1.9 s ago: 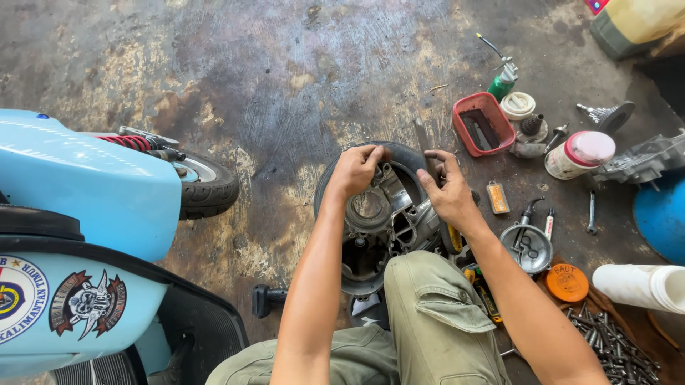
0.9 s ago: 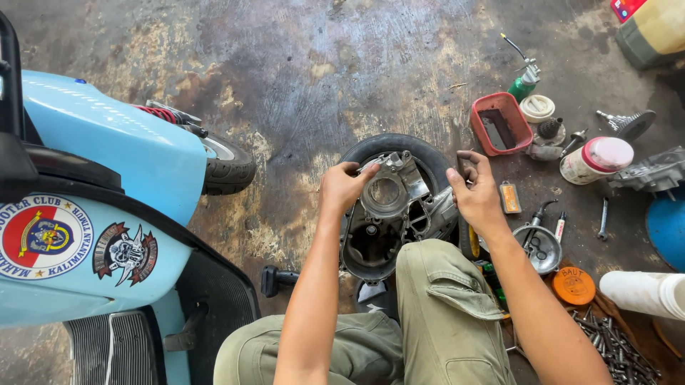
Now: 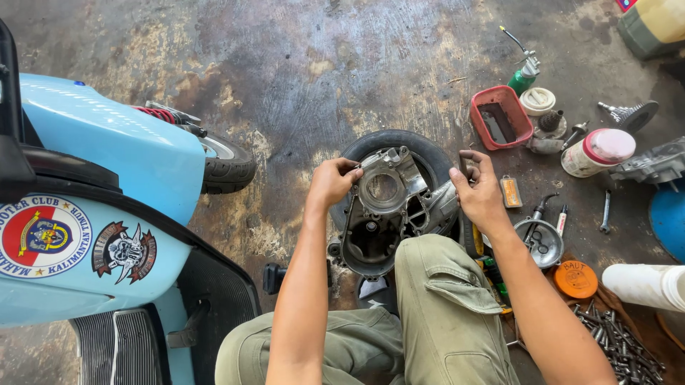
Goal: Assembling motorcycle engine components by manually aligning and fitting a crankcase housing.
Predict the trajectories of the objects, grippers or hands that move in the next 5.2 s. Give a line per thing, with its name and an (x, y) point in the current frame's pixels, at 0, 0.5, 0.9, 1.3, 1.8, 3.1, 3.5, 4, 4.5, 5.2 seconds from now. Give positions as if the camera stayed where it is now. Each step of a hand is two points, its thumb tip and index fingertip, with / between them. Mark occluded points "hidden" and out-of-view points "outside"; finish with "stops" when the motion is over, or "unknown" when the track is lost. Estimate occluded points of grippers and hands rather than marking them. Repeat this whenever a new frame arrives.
flat metal file with yellow-black handle: (468, 180) (469, 184) (467, 185) (467, 187) (468, 190) (470, 191) (463, 193) (458, 194) (425, 181) (419, 175)
left hand: (361, 174)/(360, 167) (392, 188)/(378, 167) (400, 193)/(377, 173) (405, 197)/(391, 178) (398, 171)/(385, 155) (404, 159)/(391, 162) (393, 172)/(392, 162) (396, 162)/(390, 163) (385, 177)/(386, 158) (380, 180)/(367, 148)
right hand: (455, 170)/(463, 155) (458, 174)/(465, 158) (455, 179)/(461, 161) (455, 178)/(460, 162) (457, 182)/(463, 166) (461, 186)/(466, 169) (454, 188)/(456, 170) (450, 191)/(451, 172) (430, 185)/(412, 167) (424, 184)/(404, 170)

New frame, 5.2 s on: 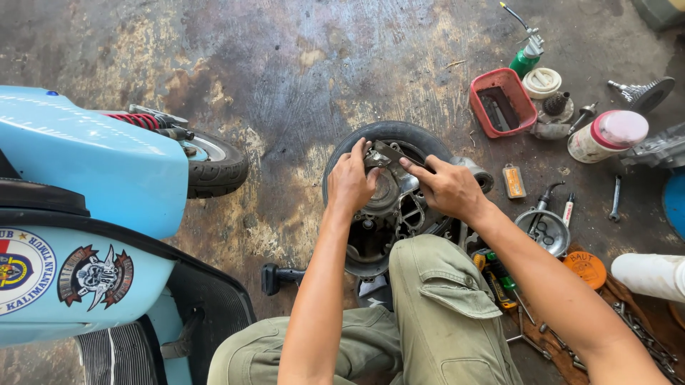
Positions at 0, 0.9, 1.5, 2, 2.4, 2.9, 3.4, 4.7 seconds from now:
flat metal file with yellow-black handle: (415, 168) (411, 161) (412, 165) (412, 164) (430, 142) (427, 162) (411, 170) (434, 169)
left hand: (376, 173)/(361, 141) (377, 172)/(360, 142) (376, 173)/(360, 143) (375, 173)/(361, 144) (391, 170)/(375, 148) (379, 182)/(376, 151) (386, 171)/(373, 151) (384, 158)/(386, 155)
right hand: (421, 177)/(400, 163) (416, 167)/(400, 161) (418, 173)/(405, 166) (419, 171)/(402, 162) (431, 153)/(416, 136) (430, 168)/(415, 148) (418, 176)/(397, 163) (437, 172)/(424, 152)

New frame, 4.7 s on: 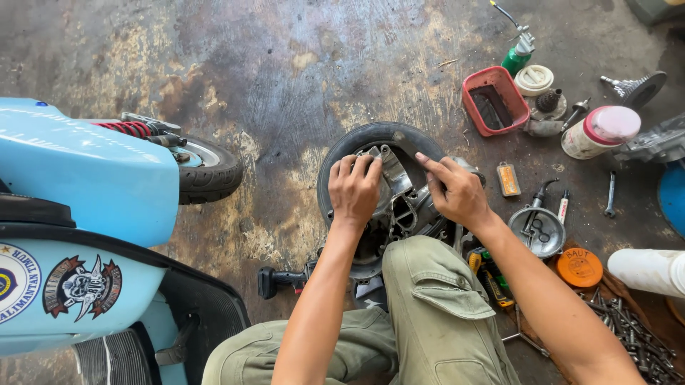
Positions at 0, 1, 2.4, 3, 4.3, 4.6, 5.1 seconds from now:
large silver crankcase half with mounting arm: (394, 206) (397, 206) (398, 209) (416, 203) (416, 230) (414, 224) (412, 221)
flat metal file with yellow-black handle: (426, 171) (431, 172) (483, 193) (488, 144) (474, 194) (488, 209) (428, 253)
left hand: (376, 162)/(378, 159) (379, 164)/(379, 158) (398, 170)/(366, 159) (376, 217)/(337, 193) (353, 218)/(355, 235) stops
right hand: (429, 175)/(415, 155) (431, 178)/(418, 158) (468, 165)/(474, 178) (453, 160)/(478, 129) (435, 215)/(468, 191) (457, 223)/(484, 205) (421, 271)/(422, 241)

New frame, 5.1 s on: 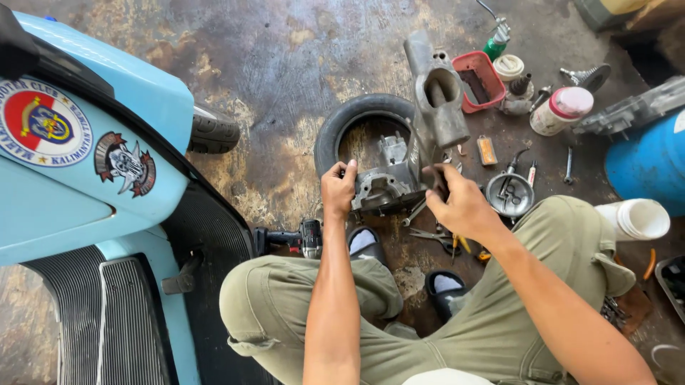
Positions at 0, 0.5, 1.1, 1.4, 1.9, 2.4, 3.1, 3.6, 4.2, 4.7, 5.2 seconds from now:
flat metal file with yellow-black handle: (433, 182) (416, 174) (438, 192) (415, 209) (436, 184) (434, 198) (426, 193) (396, 211) (391, 200) stops
right hand: (427, 198)/(427, 173) (398, 180)/(411, 184) (427, 197)/(422, 178) (421, 217)/(408, 196) (431, 199)/(413, 168) (430, 204)/(417, 181) (426, 206)/(417, 177) (400, 223)/(387, 194) (399, 217)/(385, 189) (395, 212)/(380, 188) (394, 226)/(379, 198)

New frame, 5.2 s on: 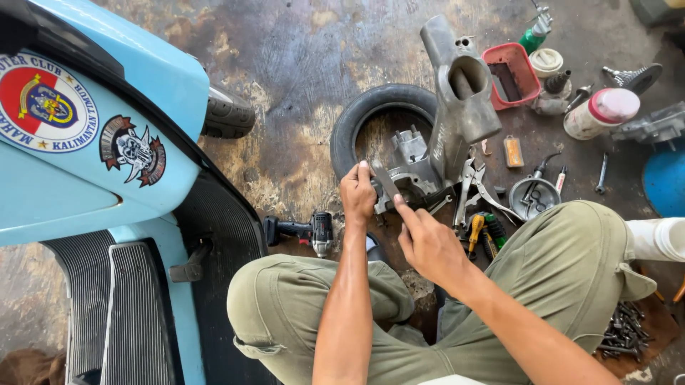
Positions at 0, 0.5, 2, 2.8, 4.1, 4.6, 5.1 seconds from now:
large silver crankcase half with mounting arm: (431, 161) (433, 158) (426, 170) (411, 139) (414, 132) (393, 142) (386, 130)
flat metal file with yellow-black handle: (400, 203) (401, 190) (508, 144) (494, 97) (487, 75) (457, 96) (433, 104)
left hand: (363, 164)/(374, 181) (366, 162)/(377, 179) (368, 166)/(376, 185) (379, 114)/(382, 117) (417, 86)/(407, 85) (404, 90)/(393, 94) (396, 80)/(387, 85)
right hand: (407, 228)/(393, 199) (406, 205)/(395, 179) (487, 140)/(495, 146) (480, 87)/(482, 99) (463, 72)/(476, 76) (436, 93)/(444, 92) (421, 102)/(426, 99)

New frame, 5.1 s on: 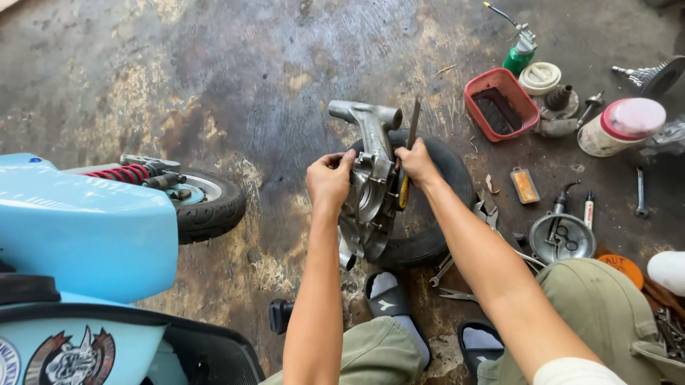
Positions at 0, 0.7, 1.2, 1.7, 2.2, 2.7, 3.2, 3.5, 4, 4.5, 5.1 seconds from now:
large silver crankcase half with mounting arm: (369, 182) (370, 169) (355, 159) (353, 188) stops
flat metal file with yellow-black handle: (408, 153) (441, 165) (471, 195) (458, 255) (488, 328) (488, 328) hidden hidden hidden hidden hidden
smaller flat silver crankcase half: (668, 139) (668, 139) (668, 139) (668, 139) (668, 139) (668, 139) (668, 139) (665, 110) outside outside outside
left hand: (354, 154)/(348, 158) (378, 132)/(353, 126) (382, 169)/(351, 153) (443, 242)/(434, 222) (502, 224)/(482, 210) (567, 216)/(559, 193) (614, 162)/(606, 142) (609, 138)/(608, 122) (651, 120)/(632, 118) (661, 115)/(640, 115) outside/(653, 98)
right hand: (397, 149)/(402, 144) (432, 164)/(441, 157) (463, 201)/(475, 190) (456, 244)/(466, 227) (595, 184)/(597, 150) (650, 232)/(659, 196) (649, 147)/(677, 150) (626, 134)/(647, 152) (622, 131)/(655, 144) (634, 131)/(651, 139) (630, 160)/(668, 156)

